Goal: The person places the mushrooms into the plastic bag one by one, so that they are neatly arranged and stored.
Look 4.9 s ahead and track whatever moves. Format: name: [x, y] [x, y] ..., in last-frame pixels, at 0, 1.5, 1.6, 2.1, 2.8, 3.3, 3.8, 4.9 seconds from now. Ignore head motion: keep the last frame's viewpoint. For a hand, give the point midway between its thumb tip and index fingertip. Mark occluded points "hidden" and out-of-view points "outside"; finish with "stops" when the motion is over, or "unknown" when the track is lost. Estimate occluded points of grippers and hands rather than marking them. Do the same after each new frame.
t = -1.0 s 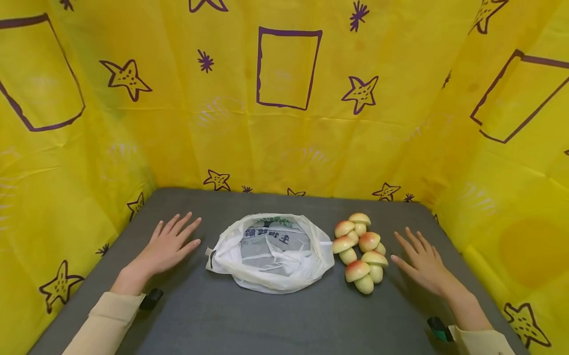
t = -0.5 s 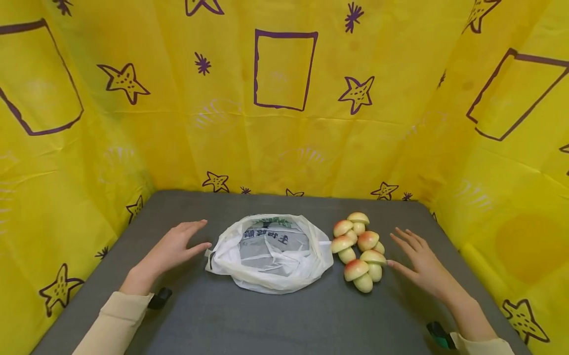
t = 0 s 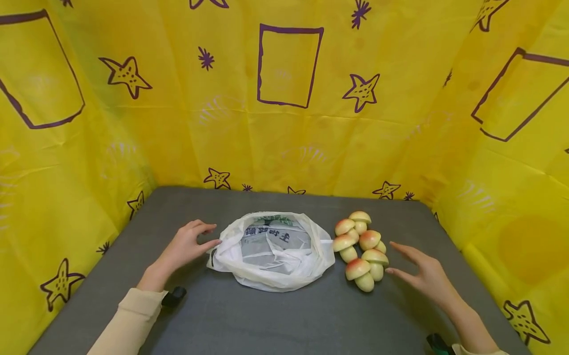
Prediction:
cream mushroom with red-tinted cap: [360, 274] [360, 274] [360, 274] [358, 276] [357, 275] [356, 274] [358, 273] [341, 250]
right hand: [389, 260] [368, 276] [368, 277] [363, 279] [361, 280] [360, 279] [362, 278] [345, 258]

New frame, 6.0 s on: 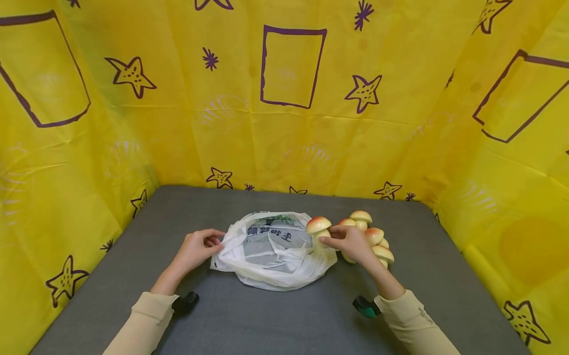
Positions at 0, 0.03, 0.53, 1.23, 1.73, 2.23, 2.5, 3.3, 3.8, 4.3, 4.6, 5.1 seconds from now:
cream mushroom with red-tinted cap: [320, 230] [318, 230] [304, 227] [287, 226] [277, 227] [271, 224] [268, 224] [266, 228] [264, 228] [262, 228] [261, 228] [258, 230]
right hand: [322, 238] [321, 237] [305, 232] [286, 235] [276, 234] [269, 231] [267, 230] [266, 230] [265, 230] [263, 231] [262, 233] [257, 238]

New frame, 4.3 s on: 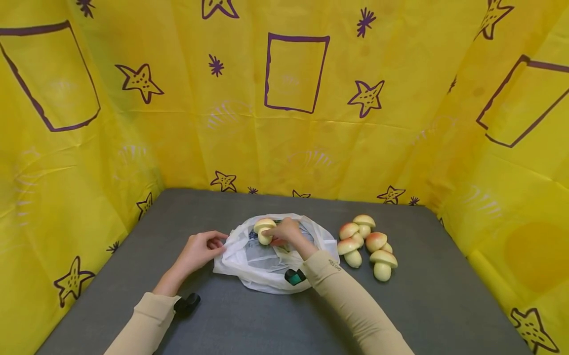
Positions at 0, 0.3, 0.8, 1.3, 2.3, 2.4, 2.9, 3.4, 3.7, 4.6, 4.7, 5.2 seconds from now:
right hand: [266, 234] [265, 236] [260, 241] [261, 241] [282, 224] [285, 223] [300, 221] [315, 222] [328, 224] [360, 230] [363, 232] [379, 240]

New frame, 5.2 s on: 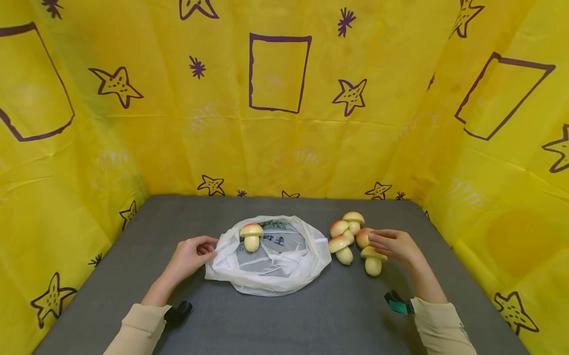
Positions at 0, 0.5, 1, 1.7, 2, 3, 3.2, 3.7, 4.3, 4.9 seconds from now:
right hand: [369, 236] [384, 243] [393, 252] [390, 265] [385, 268] [378, 266] [377, 266] [377, 267] [378, 264] [376, 259]

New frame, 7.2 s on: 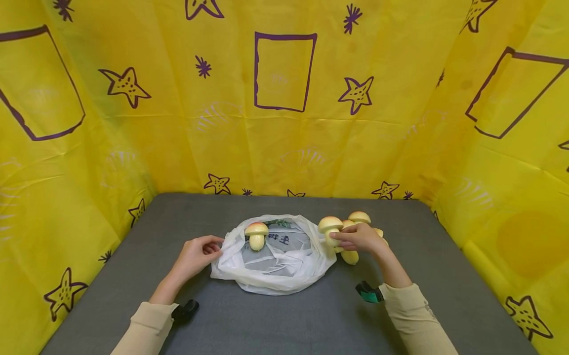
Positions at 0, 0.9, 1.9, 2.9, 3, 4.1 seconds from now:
cream mushroom with pale cap: [331, 230] [309, 229] [293, 228] [284, 232] [283, 233] [280, 235]
right hand: [332, 237] [310, 234] [292, 234] [283, 238] [282, 239] [281, 243]

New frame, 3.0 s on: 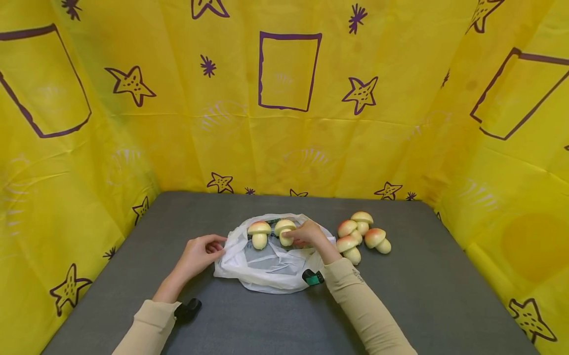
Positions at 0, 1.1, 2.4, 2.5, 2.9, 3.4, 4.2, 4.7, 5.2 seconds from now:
right hand: [284, 238] [284, 242] [311, 227] [315, 227] [326, 227] [341, 228] [362, 238] [363, 246] [357, 253]

